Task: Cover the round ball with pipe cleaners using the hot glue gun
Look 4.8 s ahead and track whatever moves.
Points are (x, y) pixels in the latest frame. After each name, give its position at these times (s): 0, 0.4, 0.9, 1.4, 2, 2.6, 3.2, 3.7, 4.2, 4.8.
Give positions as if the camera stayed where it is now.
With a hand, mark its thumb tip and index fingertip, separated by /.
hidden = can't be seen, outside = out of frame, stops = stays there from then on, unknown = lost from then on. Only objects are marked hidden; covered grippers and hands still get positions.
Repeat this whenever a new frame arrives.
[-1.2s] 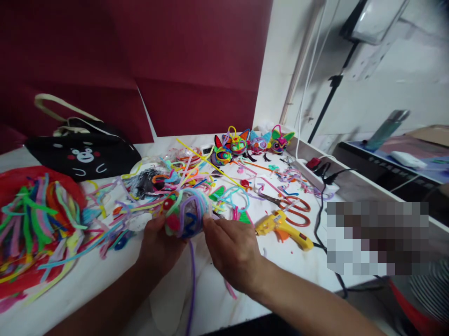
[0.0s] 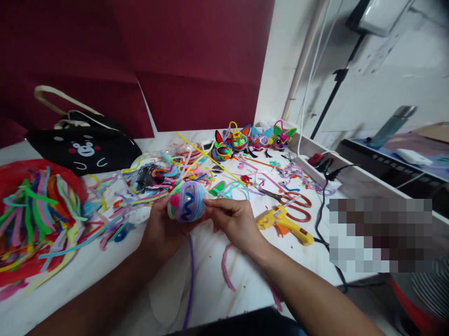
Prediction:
left hand: (174, 195)/(184, 191) (174, 196)/(188, 190) (176, 194)/(191, 189) (177, 195)/(193, 191) (176, 195)/(191, 193) (182, 195)/(193, 194) (188, 189)/(196, 190) (184, 191)/(194, 187) (176, 193)/(179, 178) (176, 214)/(157, 188)
right hand: (207, 210)/(198, 204) (205, 210)/(198, 206) (205, 207)/(197, 203) (205, 210)/(199, 215) (203, 214)/(197, 215) (203, 214)/(198, 207) (208, 209)/(206, 201) (207, 213)/(202, 203) (211, 219)/(200, 203) (213, 215)/(205, 203)

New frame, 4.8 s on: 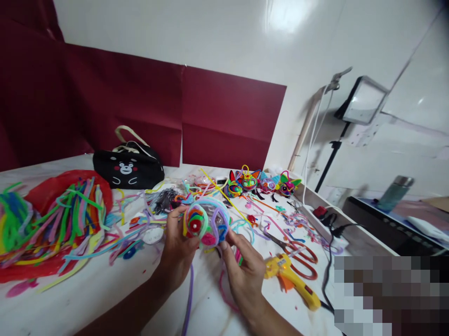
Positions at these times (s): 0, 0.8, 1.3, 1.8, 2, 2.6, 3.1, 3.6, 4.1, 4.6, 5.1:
ball wrapped in colorful pipe cleaners: (206, 223) (204, 229) (200, 231) (207, 239) (213, 241) (223, 245) (229, 245) (227, 258) (225, 254) (223, 246) (226, 247)
yellow hot glue gun: (290, 275) (290, 275) (290, 275) (290, 275) (290, 275) (290, 275) (290, 275) (290, 275) (290, 275) (290, 275) (282, 269)
left hand: (202, 235)/(188, 211) (198, 244)/(183, 206) (198, 250)/(183, 207) (211, 253)/(204, 219) (215, 257)/(213, 223) (221, 263)/(225, 230) (208, 246)/(216, 220) (209, 276)/(229, 229) (211, 272)/(227, 227) (216, 254)/(225, 225) (221, 266)/(225, 223)
right hand: (226, 245)/(224, 230) (225, 251)/(226, 237) (222, 256)/(220, 240) (233, 249)/(233, 230) (234, 258)/(233, 231) (229, 264)/(237, 238) (243, 256)/(243, 237) (251, 257)/(237, 247) (249, 248)/(239, 246) (272, 245)/(265, 240) (299, 284)/(296, 282)

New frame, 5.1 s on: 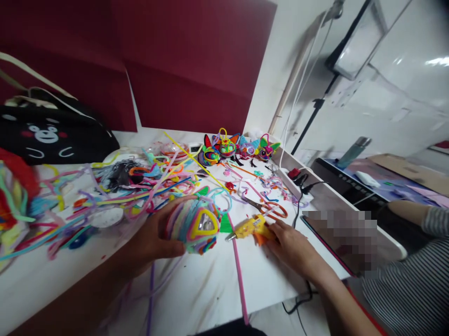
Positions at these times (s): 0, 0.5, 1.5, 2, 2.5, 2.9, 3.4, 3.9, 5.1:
yellow hot glue gun: (255, 229) (280, 206) (255, 237) (246, 239) (250, 244) (254, 253) (257, 268) (257, 258) (291, 224)
left hand: (186, 250)/(195, 198) (188, 256)/(190, 198) (201, 254)/(192, 203) (201, 254)/(193, 204) (203, 253)/(192, 202) (201, 250)/(190, 201) (200, 248)/(189, 201) (200, 249)/(189, 201) (197, 243)/(187, 197)
right hand: (269, 239)/(267, 237) (288, 224)/(288, 214) (255, 256)/(253, 242) (248, 253)/(246, 238) (251, 260)/(249, 246) (253, 263)/(252, 252) (255, 272)/(254, 268) (256, 264)/(256, 258) (280, 238)/(284, 236)

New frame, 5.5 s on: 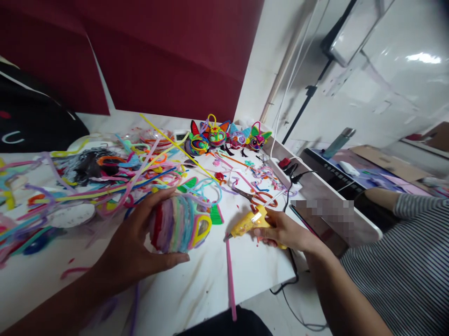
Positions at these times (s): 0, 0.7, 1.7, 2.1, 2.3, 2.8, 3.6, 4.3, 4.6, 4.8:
ball wrapped in colorful pipe cleaners: (179, 223) (180, 229) (176, 228) (178, 229) (178, 229) (179, 230) (181, 231) (181, 234) stops
yellow hot glue gun: (254, 223) (263, 227) stops
left hand: (185, 244)/(172, 192) (188, 255)/(177, 197) (189, 253)/(179, 198) (191, 257)/(180, 199) (192, 259)/(180, 199) (191, 260)/(180, 199) (191, 264)/(182, 200) (184, 258)/(183, 206) (183, 259)/(185, 209) (184, 258)/(186, 210)
right hand: (252, 232)/(256, 227) (210, 222)/(197, 216) (201, 235)/(187, 233) (201, 232)/(190, 234) (198, 234)/(191, 231) (199, 235)/(191, 231) (196, 230)/(199, 231) (203, 237)/(198, 239) (200, 240)/(194, 241) (198, 240)/(195, 237)

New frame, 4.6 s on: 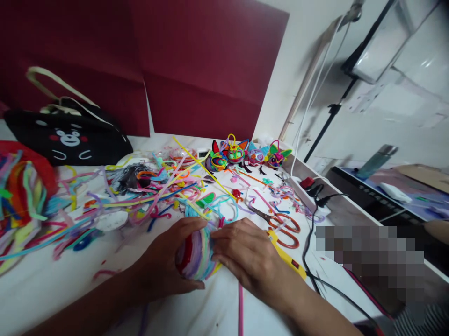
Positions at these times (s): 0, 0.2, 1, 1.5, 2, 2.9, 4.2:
left hand: (197, 277)/(203, 224) (198, 276)/(203, 225) (193, 266)/(201, 222) (196, 269)/(204, 225) (202, 274)/(208, 228) stops
right hand: (215, 258)/(210, 259) (214, 259)/(211, 255) (212, 252)/(209, 247) (210, 255)/(204, 249) (209, 253)/(207, 241) (209, 251)/(206, 242) (209, 246)/(212, 233)

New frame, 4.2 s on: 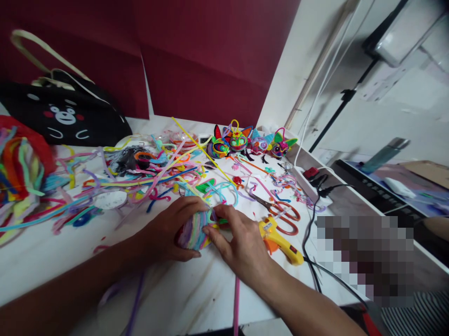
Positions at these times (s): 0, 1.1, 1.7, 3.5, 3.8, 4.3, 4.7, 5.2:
ball wrapped in colorful pipe cleaners: (194, 229) (196, 231) (195, 228) (185, 241) (184, 249) (184, 263) (180, 255) (178, 249)
left hand: (199, 251)/(208, 210) (201, 257)/(208, 210) (197, 244)/(204, 210) (154, 269)/(195, 206) (145, 290)/(198, 210) (153, 324)/(200, 227) (142, 319)/(201, 223) (136, 305)/(198, 217)
right hand: (207, 228)/(211, 215) (207, 228)/(211, 213) (211, 225)/(213, 206) (195, 277)/(199, 220) (222, 257)/(211, 216) (227, 255)/(210, 237) (214, 266)/(201, 244) (208, 260)/(198, 232)

